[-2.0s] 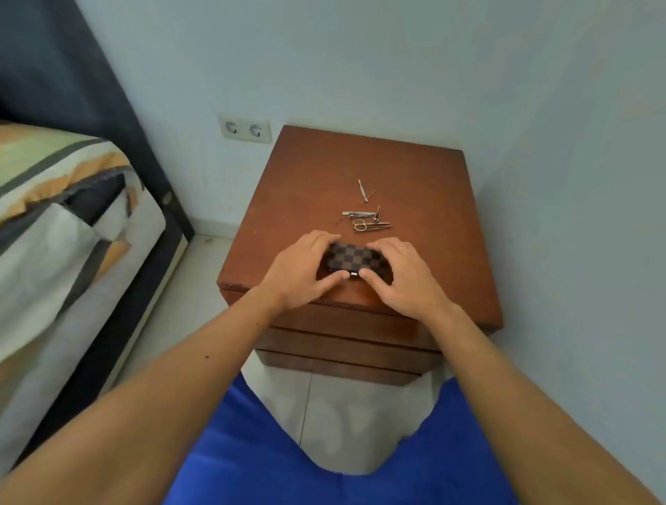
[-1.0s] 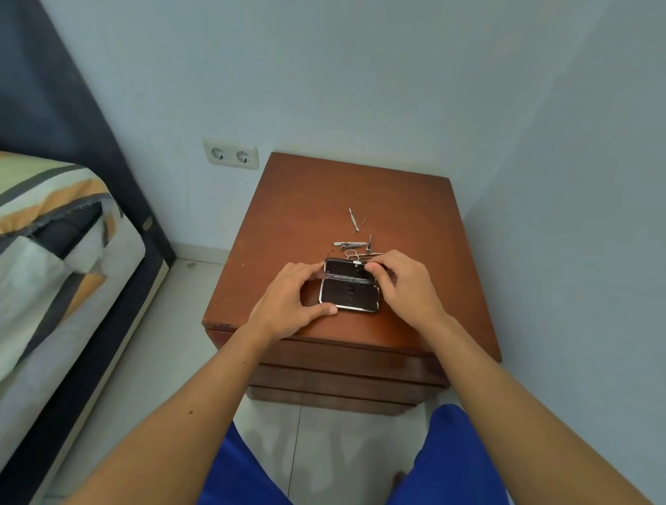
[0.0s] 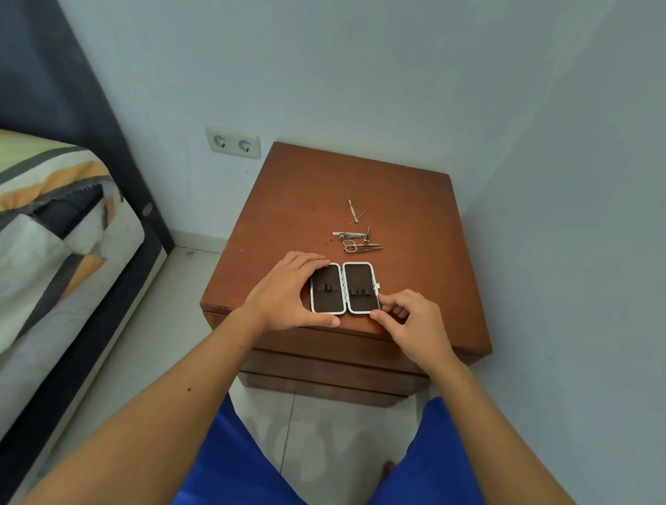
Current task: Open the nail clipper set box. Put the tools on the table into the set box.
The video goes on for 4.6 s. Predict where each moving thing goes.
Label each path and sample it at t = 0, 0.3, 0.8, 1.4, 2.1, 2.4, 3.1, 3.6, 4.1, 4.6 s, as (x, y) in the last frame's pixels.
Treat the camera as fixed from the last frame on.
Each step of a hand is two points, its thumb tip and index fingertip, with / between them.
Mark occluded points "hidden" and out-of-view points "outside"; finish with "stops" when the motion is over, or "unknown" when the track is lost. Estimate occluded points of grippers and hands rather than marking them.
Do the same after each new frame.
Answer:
small silver nail clipper: (368, 235) (368, 235) (368, 235) (368, 235) (353, 257) (346, 268) (358, 277) (356, 287) stops
right hand: (373, 313)/(375, 300) (372, 315)/(376, 302) (355, 315)/(362, 257) (370, 241)/(372, 244) (357, 249)/(358, 242) (354, 267)/(349, 256) (361, 271)/(354, 265) (356, 301)/(353, 276) (355, 286)/(353, 268) (346, 235)/(342, 230)

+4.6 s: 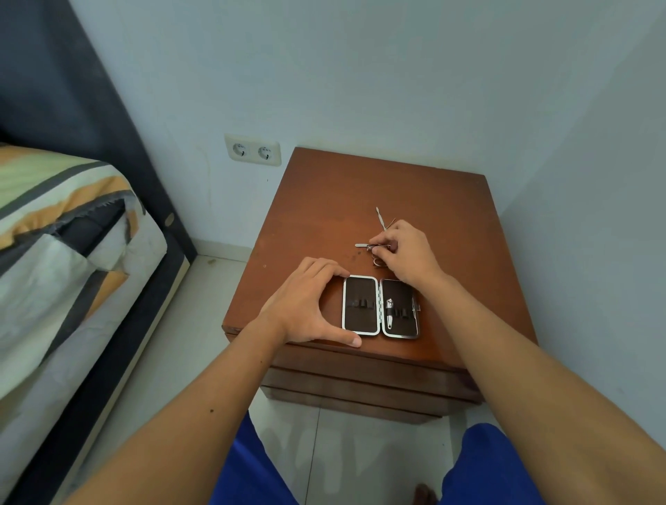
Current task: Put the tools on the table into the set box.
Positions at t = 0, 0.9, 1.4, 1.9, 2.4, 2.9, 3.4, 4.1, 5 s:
larger silver nail clipper: (376, 248) (409, 294) (407, 308) (408, 317) stops
small silver scissors: (380, 261) (380, 261) (380, 261) (380, 261) (380, 261) (388, 258) (407, 268) (404, 268) (399, 298)
right hand: (374, 248)/(370, 242) (396, 286)/(403, 276) (394, 301)/(403, 292) (402, 326)/(401, 303) (390, 256)/(385, 254) (379, 260)/(381, 257) (387, 263)/(405, 259) (399, 263)/(399, 253) (390, 304)/(391, 279)

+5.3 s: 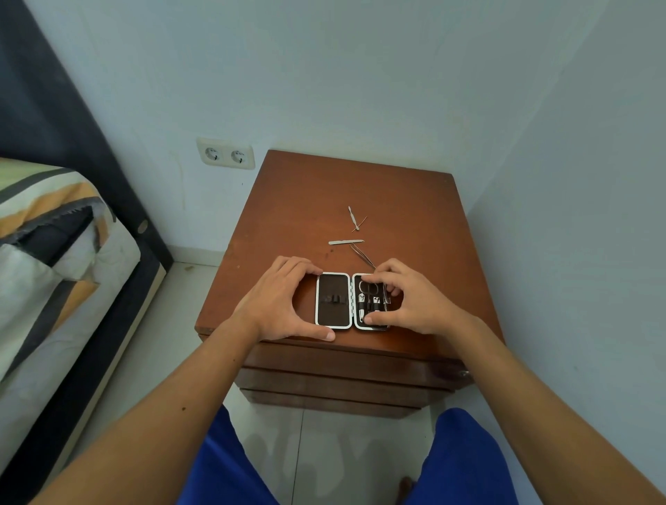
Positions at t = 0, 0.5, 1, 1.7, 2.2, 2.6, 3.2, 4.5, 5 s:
slim metal cuticle pusher: (363, 256) (363, 256) (363, 256) (363, 256) (354, 248) (351, 248) (335, 283) (335, 302) (335, 302)
right hand: (365, 318)/(362, 277) (366, 315)/(365, 276) (370, 319)/(363, 279) (383, 269)/(378, 263) (359, 256)/(360, 255) (352, 251)/(353, 229) (336, 282)/(335, 264) (348, 237)/(344, 233) (342, 237)/(341, 241)

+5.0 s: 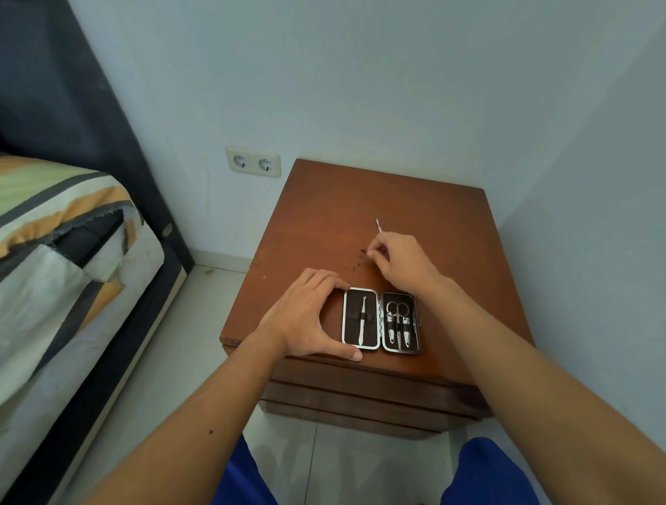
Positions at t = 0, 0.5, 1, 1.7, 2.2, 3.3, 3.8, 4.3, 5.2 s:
flat silver tweezers: (371, 256) (379, 285) (371, 299) (372, 317) stops
thin metal cuticle trimmer: (379, 226) (379, 226) (379, 226) (379, 226) (379, 226) (380, 240) (359, 285) (350, 302) (350, 313)
right hand: (371, 252)/(369, 255) (377, 278)/(377, 266) (372, 293)/(368, 280) (368, 332)/(369, 299) (391, 251)/(389, 246) (376, 242)/(380, 220) (354, 284)/(361, 267) (349, 301)/(348, 275) (345, 335)/(348, 293)

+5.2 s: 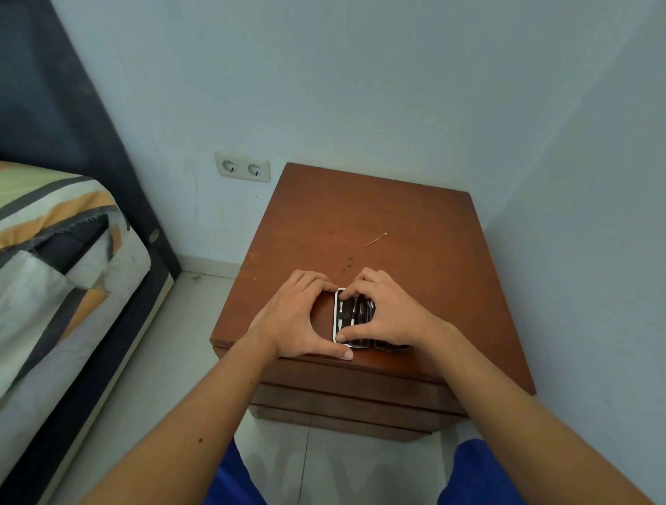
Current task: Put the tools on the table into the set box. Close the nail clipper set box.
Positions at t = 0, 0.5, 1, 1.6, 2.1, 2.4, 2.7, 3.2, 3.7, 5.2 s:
tiny metal ear pick: (377, 239) (377, 239) (383, 249) (390, 260) (370, 285) (353, 290) (348, 297) (347, 306) (348, 312) (348, 316)
right hand: (337, 336)/(339, 295) (370, 259)/(370, 249) (379, 241)/(377, 244) (392, 264)/(379, 246) (368, 282)/(369, 267) (351, 282)/(358, 273) (347, 290)/(353, 281) (345, 316)/(348, 287) (343, 331)/(349, 300) (396, 354)/(397, 290)

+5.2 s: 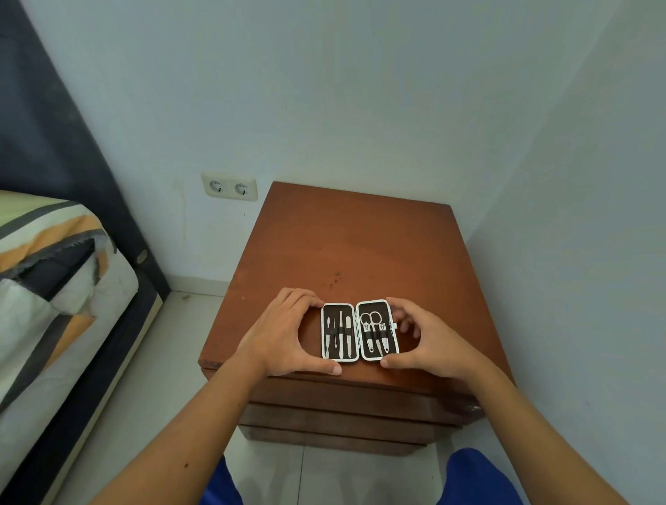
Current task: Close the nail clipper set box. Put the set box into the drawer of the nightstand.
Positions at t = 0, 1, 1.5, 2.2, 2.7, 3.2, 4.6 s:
wooden nightstand drawer: (339, 397) (339, 397) (339, 397) (339, 397) (339, 397) (351, 422) outside
left hand: (343, 368)/(324, 300) (342, 366)/(329, 307) (341, 346)/(326, 303) (334, 334)/(327, 308) (276, 376)/(235, 317) (264, 391)/(216, 352) (270, 444)/(232, 385)
right hand: (383, 367)/(382, 304) (374, 311)/(365, 303) (370, 338)/(366, 307) (357, 343)/(356, 312) (445, 397)/(504, 346) (454, 418)/(501, 385) (426, 457)/(448, 406)

